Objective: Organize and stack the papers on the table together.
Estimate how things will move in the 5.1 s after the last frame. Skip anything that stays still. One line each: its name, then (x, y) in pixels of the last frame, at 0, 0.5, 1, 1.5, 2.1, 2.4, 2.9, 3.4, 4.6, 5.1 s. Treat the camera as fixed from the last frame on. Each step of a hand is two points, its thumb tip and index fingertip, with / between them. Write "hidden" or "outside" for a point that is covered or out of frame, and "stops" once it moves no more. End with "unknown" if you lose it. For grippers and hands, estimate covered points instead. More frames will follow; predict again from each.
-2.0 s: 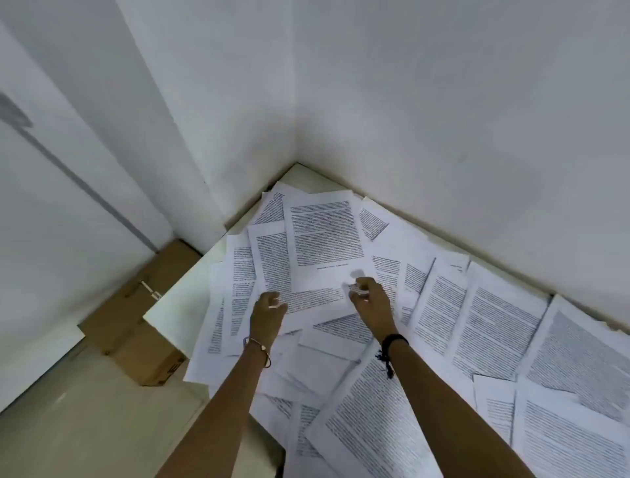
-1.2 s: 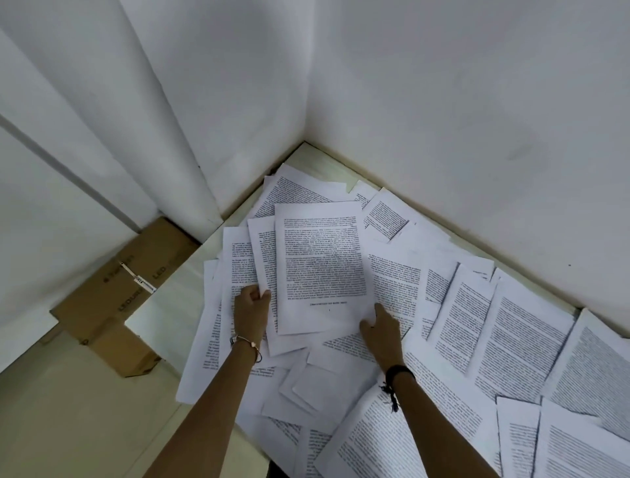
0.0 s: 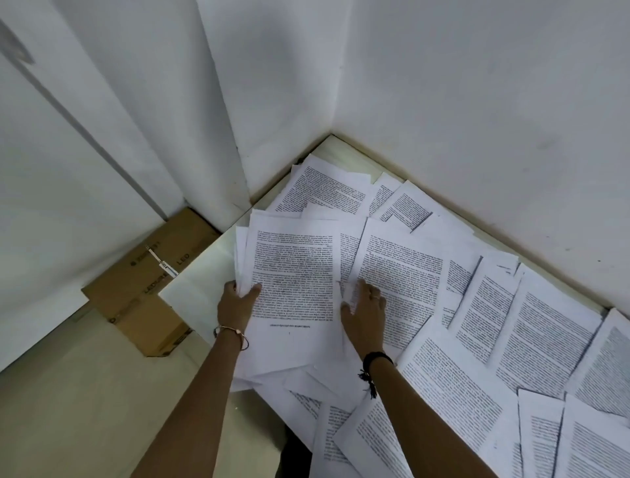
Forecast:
stack of printed papers: (291, 291) (306, 282) (270, 267) (269, 291) (234, 283) (235, 267) (254, 232) (316, 308) (342, 299) (380, 321)
left hand: (263, 283)/(248, 282) (280, 295)/(277, 286) (236, 278)/(235, 269) (236, 289)/(232, 289) (191, 292)/(179, 289) (186, 286)/(188, 277) (219, 263)/(226, 255) (280, 325)/(265, 315) (338, 343)/(329, 329) (309, 296)/(302, 287)
right hand: (345, 303)/(361, 279) (350, 307)/(358, 282) (354, 317)/(366, 279) (304, 306)/(318, 281) (297, 310)/(303, 311) (295, 281)/(297, 286) (316, 261)/(315, 262) (370, 312)/(378, 290) (408, 339)/(404, 331) (444, 351)/(438, 342)

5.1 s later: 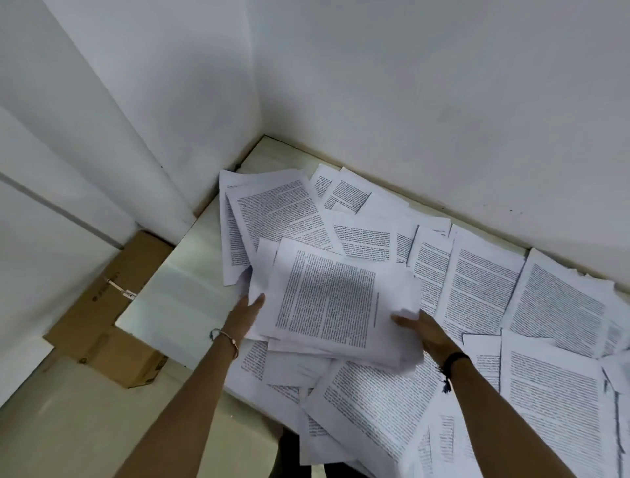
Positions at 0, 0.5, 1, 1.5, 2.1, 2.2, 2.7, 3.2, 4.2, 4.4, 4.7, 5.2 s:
stack of printed papers: (333, 303) (332, 300) (349, 297) (375, 284) (387, 237) (353, 247) (314, 263) (317, 292) (317, 283) (329, 282) (327, 283) (296, 314)
printed sheet with dense text: (282, 219) (282, 219) (278, 206) (276, 207) (273, 261) (281, 271) hidden hidden hidden hidden hidden hidden
left hand: (264, 294)/(259, 287) (274, 288)/(264, 293) (264, 255)/(259, 269) (270, 249)/(264, 243) (267, 316)/(259, 303) (287, 325)/(282, 312) (306, 321)/(305, 314) (232, 293)/(250, 295) (260, 293)/(263, 295) (285, 301)/(282, 303) (292, 310)/(286, 311) (265, 318)/(251, 293)
right hand: (388, 317)/(387, 310) (378, 301)/(379, 293) (399, 321)/(398, 321) (420, 314)/(418, 312) (399, 283)/(396, 286) (380, 290)/(378, 290) (347, 303)/(355, 296) (367, 319)/(366, 303) (353, 293)/(366, 282) (378, 294)/(377, 291) (370, 303)/(372, 293) (339, 295)/(344, 284)

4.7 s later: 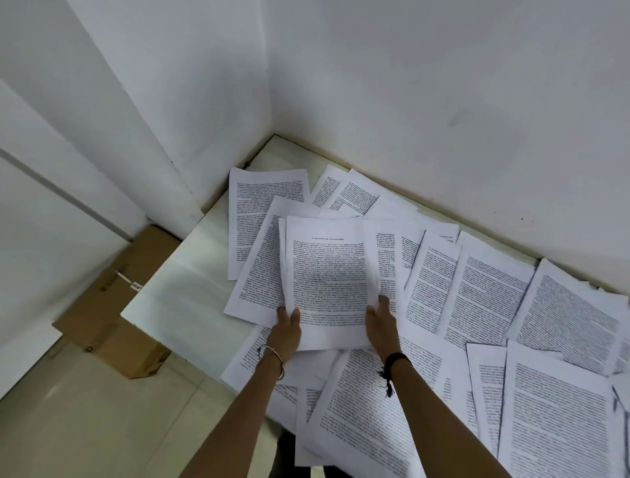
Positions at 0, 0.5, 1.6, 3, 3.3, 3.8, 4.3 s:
stack of printed papers: (330, 284) (303, 313) (268, 294) (196, 306) (219, 287) (205, 271) (205, 271)
printed sheet with curled corner: (260, 212) (260, 212) (260, 212) (263, 208) (309, 193) (280, 225) (257, 227)
bundle of printed pages: (386, 261) (386, 261) (386, 261) (386, 261) (386, 261) (386, 261) (361, 270)
left hand: (294, 309)/(288, 310) (266, 316)/(254, 291) (222, 303)/(224, 290) (142, 328)/(133, 309) (164, 300)/(167, 282) (242, 216)/(258, 227) (238, 264)/(224, 242)
right hand: (373, 306)/(376, 296) (341, 296)/(348, 286) (311, 260)/(301, 267) (285, 277)/(279, 261) (312, 254)/(318, 226) (305, 298)/(286, 282) (316, 295)/(327, 279)

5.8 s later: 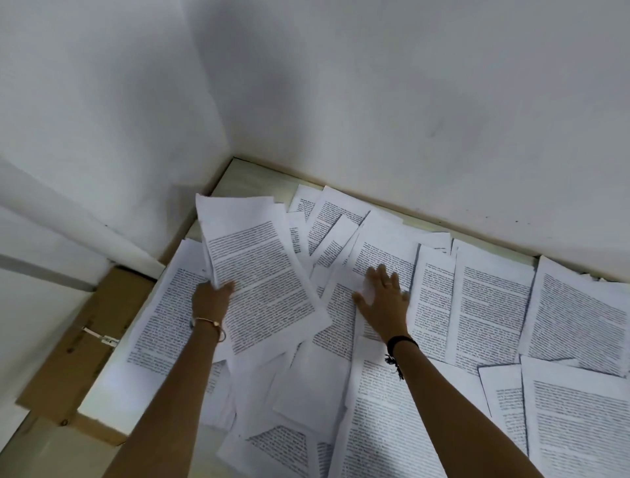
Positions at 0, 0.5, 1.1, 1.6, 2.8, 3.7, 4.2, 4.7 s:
bundle of printed pages: (263, 281) (278, 289) (249, 283) (257, 310) (390, 451) (397, 450) (352, 433) (340, 442)
sheet with one short paragraph: hidden hidden hidden hidden (451, 412) (457, 416) (495, 388) (400, 392)
left hand: (235, 282)/(221, 293) (258, 294)/(254, 281) (209, 276)/(206, 258) (214, 294)/(210, 274) (324, 416)/(323, 387) (353, 387)/(344, 373) (308, 382)/(299, 370) (302, 373)/(310, 367)
right hand: (354, 292)/(370, 269) (311, 291)/(324, 267) (307, 329)/(302, 303) (323, 356)/(321, 324) (464, 434)/(474, 459) (450, 432)/(453, 447) (531, 406)/(523, 410) (451, 389)/(445, 406)

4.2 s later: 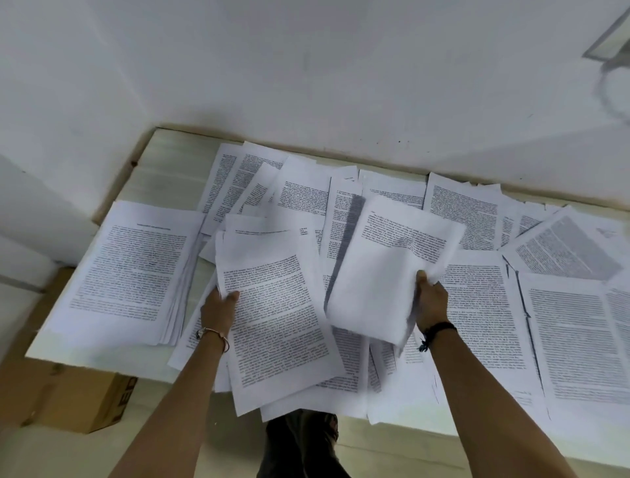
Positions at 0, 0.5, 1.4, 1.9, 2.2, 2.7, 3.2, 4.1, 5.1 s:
bundle of printed pages: (276, 317) (264, 321) (241, 322) (227, 325) (249, 335) (278, 332) (239, 282) (306, 277) (271, 268)
sheet with one short paragraph: (392, 268) (315, 283) (236, 302) (221, 313) (243, 316) hidden hidden hidden hidden
fully printed sheet: (346, 360) (346, 360) (313, 331) (346, 307) (324, 331) (273, 346) (247, 294) (303, 267) (268, 267)
left hand: (238, 292)/(232, 288) (228, 280)/(240, 282) (201, 313)/(190, 312) (184, 328)/(173, 327) (230, 312)/(228, 308) (251, 311)/(245, 302) (211, 290)/(206, 288) (231, 260)/(235, 263) (247, 287)/(240, 296)
right hand: (417, 273)/(413, 278) (353, 270)/(350, 284) (331, 309)/(342, 291) (376, 291)/(374, 282) (344, 302)/(342, 304) (323, 299)/(325, 290) (333, 279)/(322, 286) (354, 262)/(365, 263) (328, 279)/(338, 274)

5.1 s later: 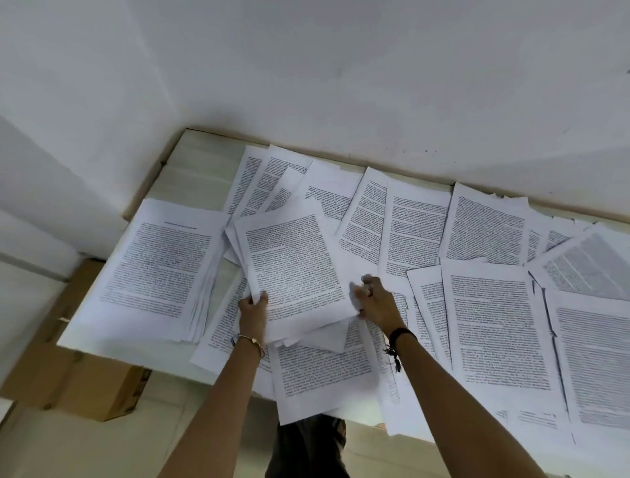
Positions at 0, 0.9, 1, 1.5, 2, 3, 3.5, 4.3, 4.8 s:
bundle of printed pages: (293, 271) (319, 274) (327, 288) (309, 264) (186, 246) (156, 270) stops
fully printed sheet: (293, 271) (319, 274) (327, 288) (309, 264) (186, 246) (156, 270) stops
half-printed sheet: hidden hidden hidden hidden (289, 265) (284, 271) (302, 283) (296, 307) (303, 296)
left hand: (270, 289)/(261, 297) (261, 273)/(268, 275) (252, 266)/(262, 275) (253, 268)/(246, 257) (148, 302)/(135, 289) (216, 293)/(219, 293) (268, 295)/(256, 304) (258, 329)/(253, 321) (275, 308)/(266, 308)
right hand: (351, 286)/(360, 281) (368, 300)/(372, 302) (377, 297)/(398, 301) (366, 269)/(367, 265) (214, 256)/(220, 245) (307, 288)/(330, 271) (332, 308)/(348, 295) (354, 336)/(366, 321) (329, 330)/(347, 310)

